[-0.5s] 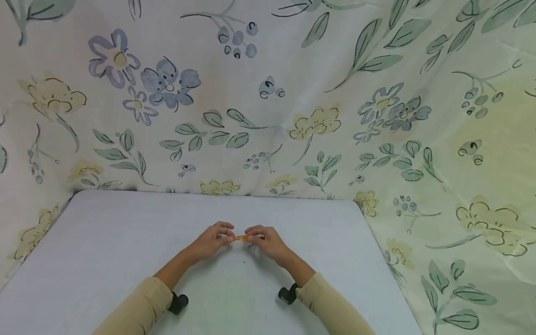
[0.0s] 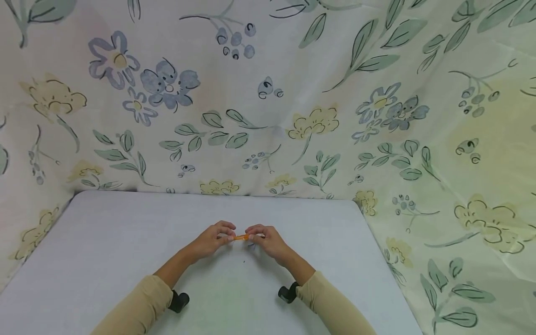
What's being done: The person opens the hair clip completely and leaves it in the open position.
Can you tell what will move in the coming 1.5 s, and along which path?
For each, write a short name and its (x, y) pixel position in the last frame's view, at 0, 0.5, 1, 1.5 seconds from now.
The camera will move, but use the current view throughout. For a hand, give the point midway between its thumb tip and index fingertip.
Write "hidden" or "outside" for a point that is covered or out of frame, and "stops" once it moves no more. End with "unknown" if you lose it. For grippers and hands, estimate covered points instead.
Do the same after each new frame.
small orange hair clip: (241, 237) (240, 240) (240, 247) (239, 253)
left hand: (233, 239) (232, 240) (231, 247) (230, 254)
right hand: (246, 239) (245, 241) (246, 248) (245, 253)

